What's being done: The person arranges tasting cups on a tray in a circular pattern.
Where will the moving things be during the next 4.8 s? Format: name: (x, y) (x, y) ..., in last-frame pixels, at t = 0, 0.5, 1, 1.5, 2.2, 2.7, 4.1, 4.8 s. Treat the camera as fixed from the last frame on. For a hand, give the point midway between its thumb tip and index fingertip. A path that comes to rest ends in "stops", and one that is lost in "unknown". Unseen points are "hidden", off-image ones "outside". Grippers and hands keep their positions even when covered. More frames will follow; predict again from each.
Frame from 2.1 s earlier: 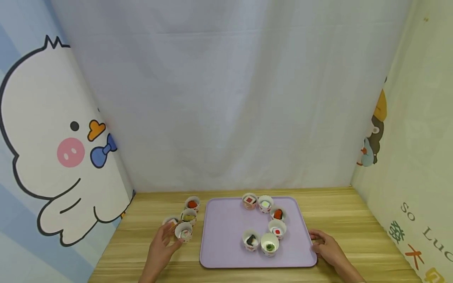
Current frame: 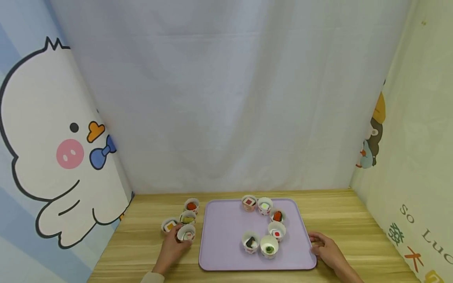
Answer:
paper cup with pale pink and white sushi: (186, 234) (187, 234) (185, 235) (187, 232) (205, 229) (222, 230) (237, 230) (235, 236)
left hand: (186, 228) (187, 228) (186, 228) (189, 226) (206, 223) (222, 224) (235, 225) (234, 230)

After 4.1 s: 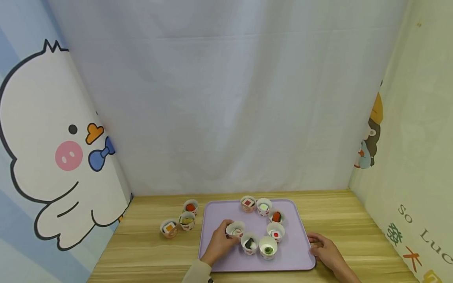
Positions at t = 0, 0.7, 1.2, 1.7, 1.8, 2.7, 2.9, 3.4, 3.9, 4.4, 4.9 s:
left hand: (234, 226) (233, 231) (234, 231) (234, 231) (233, 231) (226, 228) (222, 226) (211, 223) (199, 219) (179, 212) (169, 216)

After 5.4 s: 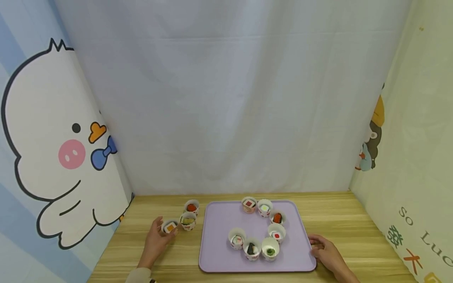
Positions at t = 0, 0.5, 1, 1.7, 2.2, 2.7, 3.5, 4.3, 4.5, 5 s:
paper cup with orange square sushi: (169, 228) (169, 227) (170, 228) (168, 230) (169, 232) (166, 230) (176, 218) (203, 212) (208, 212) (216, 216)
left hand: (169, 219) (171, 220) (173, 222) (173, 223) (172, 226) (170, 223) (178, 212) (205, 208) (208, 209) (216, 212)

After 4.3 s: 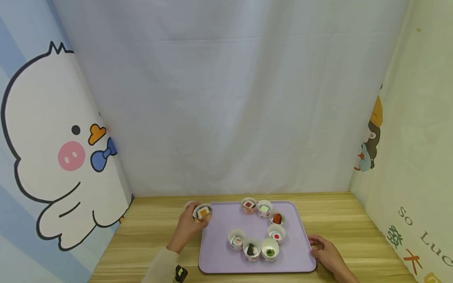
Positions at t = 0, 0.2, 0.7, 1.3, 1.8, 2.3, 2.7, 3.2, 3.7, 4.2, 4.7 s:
paper cup with orange square sushi: (202, 213) (207, 213) (216, 217) (224, 222) (228, 224) (229, 225) (228, 228) stops
left hand: (205, 209) (208, 210) (216, 213) (225, 218) (228, 218) (229, 219) (228, 223) (225, 223) (216, 220) (204, 214) (188, 208)

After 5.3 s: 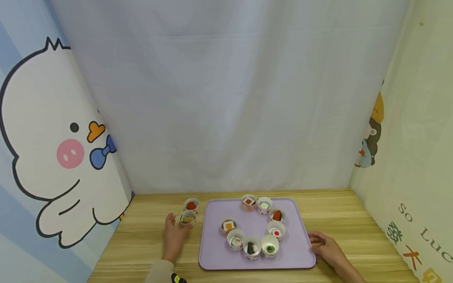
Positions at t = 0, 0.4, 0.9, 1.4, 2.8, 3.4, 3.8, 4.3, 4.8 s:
paper cup with yellow-green sushi: (188, 219) (188, 218) (189, 217) (188, 217) (186, 216) (189, 210) (198, 206) (210, 201) (220, 201)
left hand: (182, 213) (189, 211) (188, 210) (188, 210) (187, 209) (192, 203) (201, 200) (211, 195) (222, 195)

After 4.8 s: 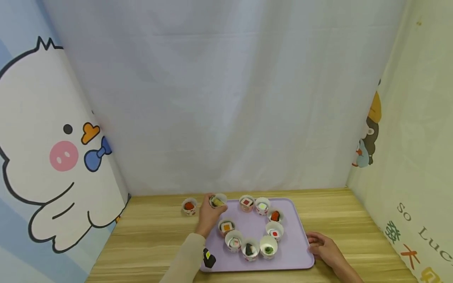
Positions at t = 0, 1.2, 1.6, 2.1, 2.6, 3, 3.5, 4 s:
paper cup with yellow-green sushi: (218, 202) (225, 211) stops
left hand: (219, 196) (226, 205) (227, 206) (226, 206) (225, 205) (224, 205) (218, 200) (205, 194)

